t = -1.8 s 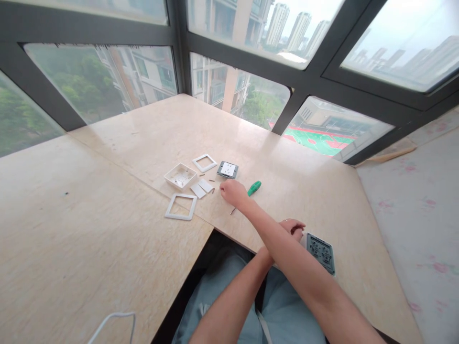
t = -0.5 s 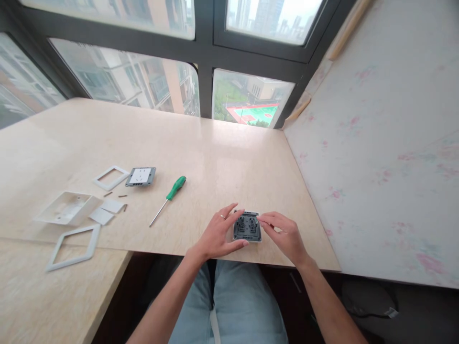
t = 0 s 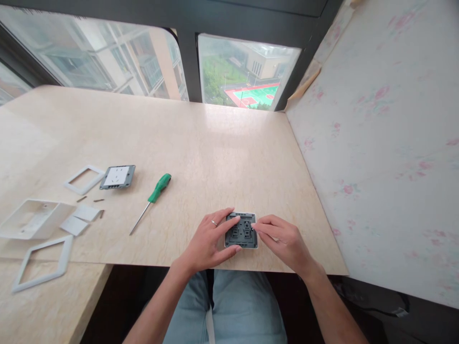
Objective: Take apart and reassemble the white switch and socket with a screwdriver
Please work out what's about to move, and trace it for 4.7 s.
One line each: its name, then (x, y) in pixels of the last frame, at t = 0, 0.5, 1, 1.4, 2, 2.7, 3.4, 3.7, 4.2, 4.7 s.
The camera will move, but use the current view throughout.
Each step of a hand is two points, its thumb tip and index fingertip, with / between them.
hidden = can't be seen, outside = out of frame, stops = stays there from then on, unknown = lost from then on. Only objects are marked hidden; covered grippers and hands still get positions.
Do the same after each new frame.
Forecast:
right hand: (260, 228)/(249, 228) (257, 229)/(247, 231) (259, 229)/(247, 229) (255, 228)/(249, 231) (256, 232)/(249, 234) (259, 234)/(252, 230) (254, 238)/(249, 229) (250, 240)/(246, 232) (271, 224)/(274, 216) (271, 225)/(271, 218)

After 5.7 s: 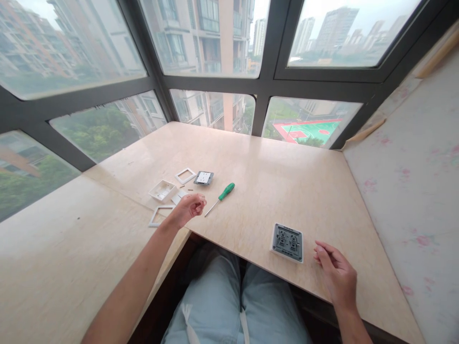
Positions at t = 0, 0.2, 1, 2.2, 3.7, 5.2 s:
small metal screw: (205, 202) (221, 206) (279, 230) (284, 236) (280, 236) hidden
left hand: (203, 199)/(201, 203) (220, 206)/(216, 208) (278, 230)/(284, 232) (280, 235)/(289, 238) (277, 238)/(282, 237) (288, 256)/(288, 227)
right hand: (318, 247)/(316, 244) (318, 246)/(316, 244) (320, 246)/(315, 243) (320, 246)/(315, 242) (320, 245)/(315, 242) (302, 254)/(299, 241)

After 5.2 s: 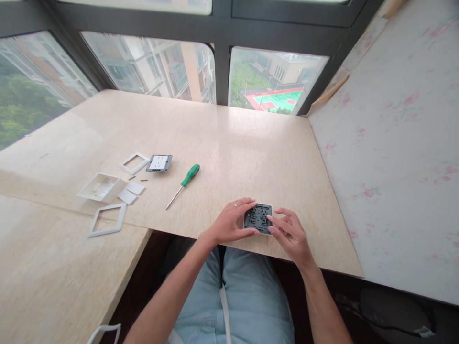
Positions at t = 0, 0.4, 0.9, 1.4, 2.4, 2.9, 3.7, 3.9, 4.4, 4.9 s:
green-handled screwdriver: (184, 183) (184, 183) (184, 183) (184, 183) (187, 184) (193, 174) (300, 205) (297, 204) (298, 206) (294, 206)
right hand: (271, 228)/(269, 217) (272, 227)/(268, 217) (275, 227)/(271, 215) (284, 219)/(281, 213) (185, 175)/(192, 176) (190, 159)/(189, 168) (304, 205)/(313, 189) (299, 207)/(310, 191) (299, 209)/(315, 190) (294, 210)/(310, 191)

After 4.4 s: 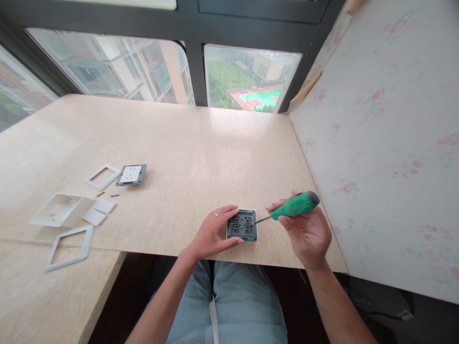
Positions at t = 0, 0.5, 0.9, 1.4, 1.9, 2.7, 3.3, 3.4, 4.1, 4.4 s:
green-handled screwdriver: (278, 214) (273, 214) (267, 215) (269, 217) (266, 224) (264, 224) (265, 220) (264, 222) stops
right hand: (279, 217)/(292, 197) (274, 218)/(287, 198) (259, 222)/(276, 192) (283, 219)/(301, 177) (267, 230)/(266, 210) (260, 225)/(262, 200) (278, 220)/(283, 188) (270, 223)/(278, 197) (269, 225)/(273, 202) (265, 222)/(272, 202)

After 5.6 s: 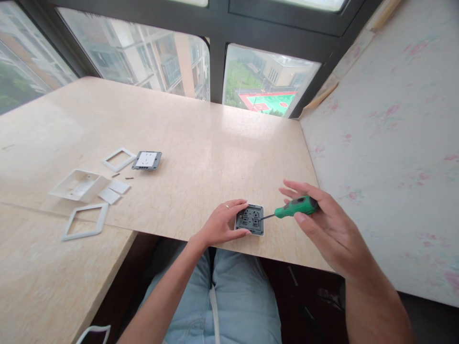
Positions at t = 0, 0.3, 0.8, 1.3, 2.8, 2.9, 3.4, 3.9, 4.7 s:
right hand: (295, 215)/(291, 185) (291, 204)/(295, 194) (290, 203)/(293, 190) (285, 213)/(286, 192) (299, 209)/(295, 186) (298, 214)/(294, 189) (286, 203)/(291, 186) (292, 208)/(287, 189) (297, 208)/(300, 191)

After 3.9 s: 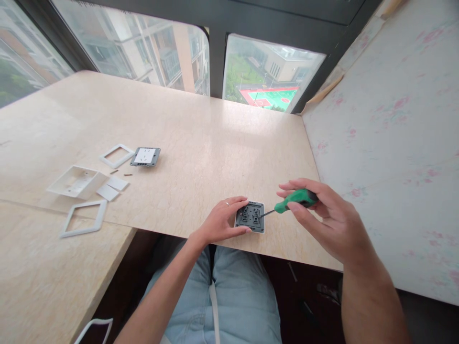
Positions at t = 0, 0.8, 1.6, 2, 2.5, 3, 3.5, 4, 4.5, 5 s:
green-handled screwdriver: (283, 206) (286, 208) (272, 213) (263, 202) (237, 191) (237, 191) (238, 191) (240, 193) (242, 194) (241, 197)
left hand: (250, 231)/(250, 203) (250, 231)/(250, 203) (236, 222)/(234, 197) (261, 208)/(257, 190) (243, 202)/(240, 188) (243, 201)/(239, 186) (245, 201)/(240, 186) (248, 202)/(242, 187) stops
right hand: (293, 205)/(289, 186) (299, 206)/(302, 188) (271, 219)/(281, 188) (247, 220)/(260, 182) (244, 232)/(249, 198) (245, 224)/(245, 204) (246, 228)/(248, 203) (246, 227)/(249, 204) (247, 228)/(243, 213) (247, 228)/(240, 218)

